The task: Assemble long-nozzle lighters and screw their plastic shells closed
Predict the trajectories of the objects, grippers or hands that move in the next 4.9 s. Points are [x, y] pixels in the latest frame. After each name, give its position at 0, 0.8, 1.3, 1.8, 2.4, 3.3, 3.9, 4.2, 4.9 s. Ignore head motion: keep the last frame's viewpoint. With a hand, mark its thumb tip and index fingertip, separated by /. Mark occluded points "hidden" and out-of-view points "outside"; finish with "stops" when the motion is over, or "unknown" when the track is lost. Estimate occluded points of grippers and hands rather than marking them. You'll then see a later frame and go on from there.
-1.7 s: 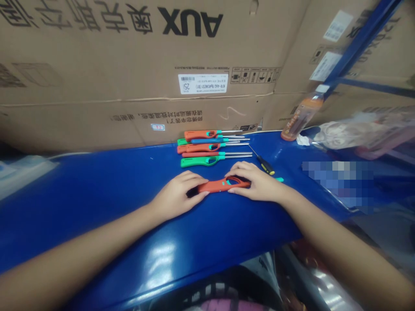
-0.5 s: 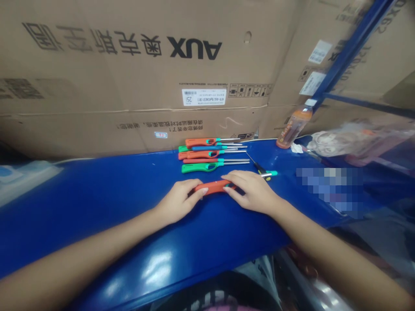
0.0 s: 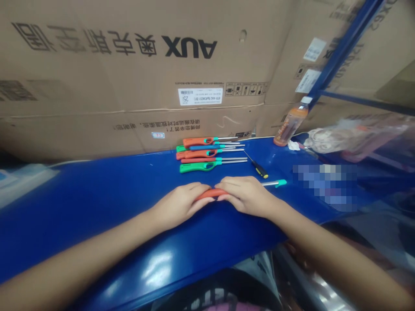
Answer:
orange long-nozzle lighter: [217, 193] [221, 183] [217, 179] [218, 186] [217, 190] [220, 188] [221, 187] [216, 191] [216, 191]
black and yellow screwdriver: [258, 168] [258, 168] [258, 168] [258, 168] [258, 168] [258, 168] [258, 168] [257, 164] [223, 136]
left hand: [213, 201]/[214, 195] [200, 191]/[203, 187] [195, 187]/[199, 184] [198, 194]/[203, 188] [206, 196]/[205, 198] [197, 192]/[202, 182] [199, 193]/[203, 184] [185, 185]/[188, 163] [151, 166]/[152, 164]
right hand: [219, 197]/[215, 192] [227, 187]/[224, 174] [256, 180]/[257, 173] [225, 188]/[228, 186] [231, 192]/[228, 192] [236, 184]/[227, 182] [235, 185]/[227, 182] [250, 168]/[256, 163] [231, 133]/[230, 136]

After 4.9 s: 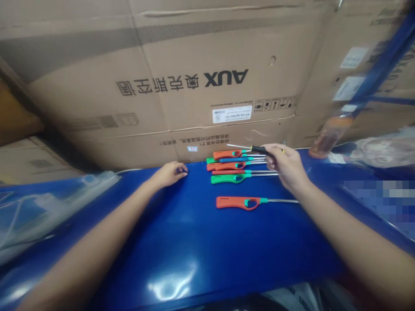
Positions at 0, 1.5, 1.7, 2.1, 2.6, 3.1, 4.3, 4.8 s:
black and yellow screwdriver: [258, 149] [236, 171] [236, 170] [241, 169] [243, 170] [244, 172] [248, 169] [237, 169]
left hand: [186, 175]/[187, 173] [204, 168]/[206, 167] [203, 168]/[206, 168] [205, 169]/[213, 167] [219, 180]/[218, 176] [221, 185]/[219, 182] [229, 196]/[228, 198] [234, 202]/[234, 203]
right hand: [264, 146]/[262, 149] [243, 167]/[241, 171] [244, 166]/[243, 171] [249, 164]/[247, 168] [251, 164]/[248, 168] [253, 166]/[247, 169] [248, 174]/[248, 149] [233, 180]/[230, 147]

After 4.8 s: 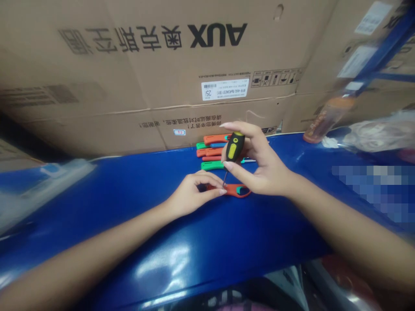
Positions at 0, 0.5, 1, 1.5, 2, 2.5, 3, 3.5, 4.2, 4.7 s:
black and yellow screwdriver: [232, 154] [241, 150] [241, 151] [232, 167] [233, 165] [231, 169] [232, 169] [225, 174] [224, 173] [226, 169]
left hand: [226, 191]/[225, 193] [225, 191]/[226, 185] [214, 199]/[223, 180] [226, 211]/[229, 193] stops
right hand: [225, 169]/[222, 127] [234, 162]/[237, 124] [234, 162]/[239, 125] [228, 178]/[223, 146] [229, 177]/[226, 145] [227, 180]/[222, 149] [223, 180]/[219, 154] [231, 169]/[211, 157] [228, 172]/[207, 161] [220, 177]/[209, 163]

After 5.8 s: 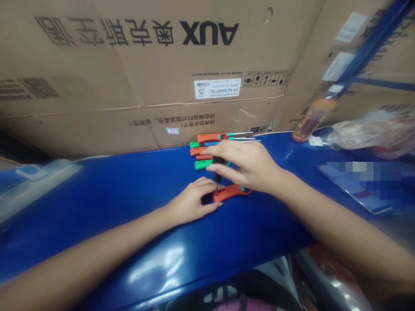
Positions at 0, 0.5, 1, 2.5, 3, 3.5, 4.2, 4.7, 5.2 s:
orange long-nozzle lighter: [237, 190] [238, 190] [237, 190] [237, 190] [237, 190] [233, 192] [241, 188] [230, 180] [224, 137]
black and yellow screwdriver: [218, 173] [218, 174] [223, 172] [221, 172] [229, 165] [230, 170] [257, 141] [284, 143] [288, 145]
left hand: [222, 204]/[228, 191] [223, 204]/[227, 190] [223, 204]/[228, 189] [224, 203]/[228, 188] [224, 203]/[228, 190] [224, 202]/[228, 189] [216, 199]/[223, 185] [219, 189]/[211, 186] [214, 142]/[207, 143]
right hand: [211, 168]/[204, 158] [214, 167]/[206, 165] [213, 173]/[209, 160] [214, 171]/[199, 165] [216, 171]/[212, 162] [225, 166]/[200, 167] [244, 144]/[243, 125] [281, 146]/[276, 143] [263, 149]/[259, 133]

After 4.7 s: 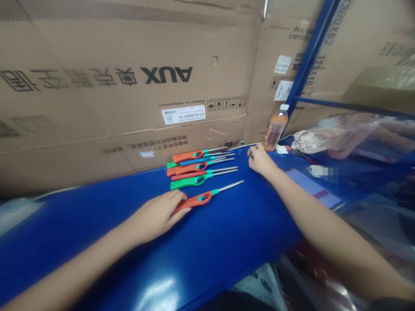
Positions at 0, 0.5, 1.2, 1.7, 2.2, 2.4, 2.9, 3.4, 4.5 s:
orange long-nozzle lighter: [202, 199] [196, 156] [198, 164] [196, 167] [198, 169] stops
green long-nozzle lighter: [198, 180] [198, 180] [203, 194] [208, 207] [217, 224] [217, 224] [217, 224] [217, 224] [208, 220]
red long-nozzle lighter: [197, 174] [197, 174] [204, 177] [206, 186] [208, 201] [208, 203] [204, 205] [207, 209] [200, 204]
orange long-nozzle lighter: [197, 168] [197, 168] [203, 170] [206, 178] [208, 190] [207, 189] [205, 191] [207, 195] [203, 182]
blue long-nozzle lighter: [200, 161] hidden hidden hidden [209, 181] [208, 181] [207, 179] [196, 180] [208, 173]
left hand: [190, 209]/[185, 207] [186, 163]/[182, 163] [210, 180]/[209, 164] [214, 189]/[206, 166] [217, 196]/[205, 175] [217, 196]/[203, 174] [204, 175]/[191, 158] [191, 174]/[196, 170] [181, 166]/[183, 161]
right hand: [251, 159]/[247, 156] [234, 163]/[228, 149] [214, 185]/[211, 162] [213, 191]/[209, 167] [215, 201]/[210, 172] [214, 203]/[208, 172] [214, 204]/[207, 173] [216, 222]/[196, 186] [208, 231]/[188, 212]

